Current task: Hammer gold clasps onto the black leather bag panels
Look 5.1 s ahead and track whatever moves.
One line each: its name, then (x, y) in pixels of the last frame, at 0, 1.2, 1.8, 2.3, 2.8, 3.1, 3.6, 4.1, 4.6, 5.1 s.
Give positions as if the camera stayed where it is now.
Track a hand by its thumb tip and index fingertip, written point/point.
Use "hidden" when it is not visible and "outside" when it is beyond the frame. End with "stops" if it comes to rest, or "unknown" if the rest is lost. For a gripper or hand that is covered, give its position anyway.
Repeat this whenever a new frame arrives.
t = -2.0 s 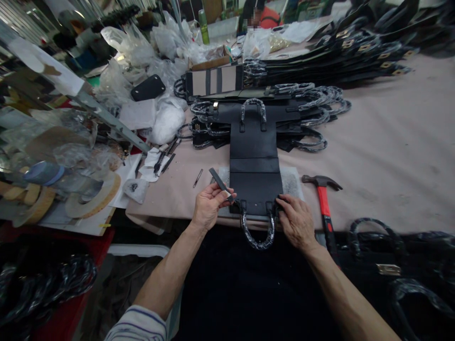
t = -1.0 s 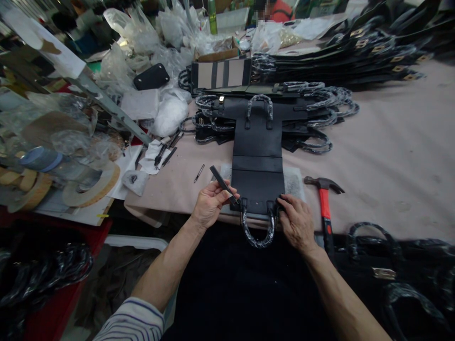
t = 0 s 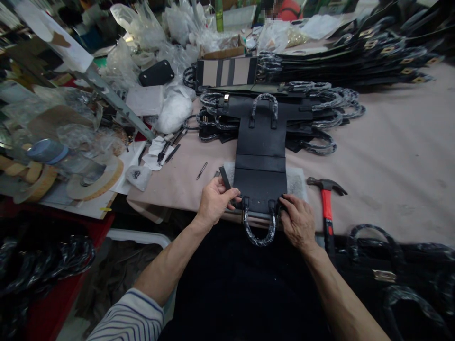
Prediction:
red-handled claw hammer: (327, 206) (327, 206) (327, 206) (327, 206) (327, 206) (327, 206) (328, 208) (330, 206) (303, 195) (300, 189)
flat dark metal chisel: (226, 181) (225, 181) (246, 189) (250, 188) (250, 189) (252, 189) (256, 188) stops
left hand: (242, 189)/(231, 183) (237, 189)/(231, 183) (250, 194)/(252, 191) (255, 195)/(255, 192) (256, 195)/(256, 192) (257, 195)/(257, 192) (259, 196)/(260, 194) (258, 198)/(262, 196) stops

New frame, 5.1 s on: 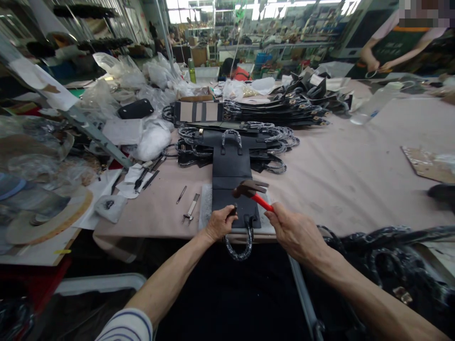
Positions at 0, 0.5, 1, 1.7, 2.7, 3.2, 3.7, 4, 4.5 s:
red-handled claw hammer: (264, 205) (263, 213) (306, 191) (285, 202) (272, 209) stops
flat dark metal chisel: (234, 210) (235, 211) (236, 211) (235, 213) (233, 220) (231, 213) (228, 208) stops
right hand: (266, 217)/(271, 224) (267, 221)/(272, 227) (284, 208)/(284, 217) (284, 208)/(288, 218) (258, 215)/(273, 216) stops

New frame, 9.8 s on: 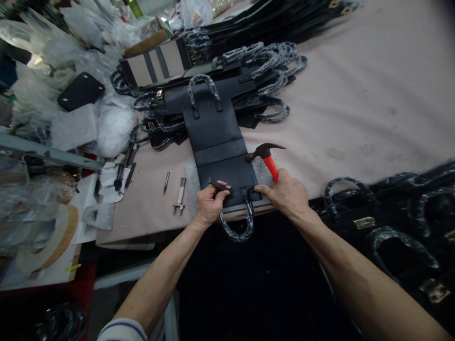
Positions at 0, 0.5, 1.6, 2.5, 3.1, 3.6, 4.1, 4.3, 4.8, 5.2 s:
red-handled claw hammer: (272, 170) (272, 170) (292, 162) (273, 169) (266, 171) (251, 165) (271, 161) (294, 163) stops
flat dark metal chisel: (218, 186) (220, 176) (226, 192) (225, 192) (226, 193) (193, 174) (155, 187) (145, 190) (155, 190) (154, 191)
left hand: (227, 190)/(227, 185) (229, 186)/(230, 182) (231, 195)/(234, 190) (232, 195)/(234, 190) (231, 194)/(233, 190) (209, 175)/(208, 175) unknown
right hand: (256, 185)/(276, 179) (254, 185)/(275, 180) (283, 187)/(285, 189) unknown

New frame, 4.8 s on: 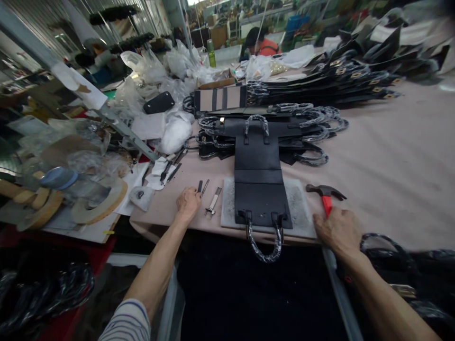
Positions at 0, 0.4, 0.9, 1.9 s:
red-handled claw hammer: (328, 207) (329, 207) (328, 208) (335, 222)
thin metal hole punch: (205, 188) (207, 185) (247, 192) (265, 210)
left hand: (199, 193)/(197, 192) (208, 191)/(206, 191) (251, 195)/(247, 188) (264, 213)/(267, 212)
right hand: (317, 213)/(331, 213) (317, 214)/(330, 209) (324, 212)/(331, 212) (327, 216)/(328, 221)

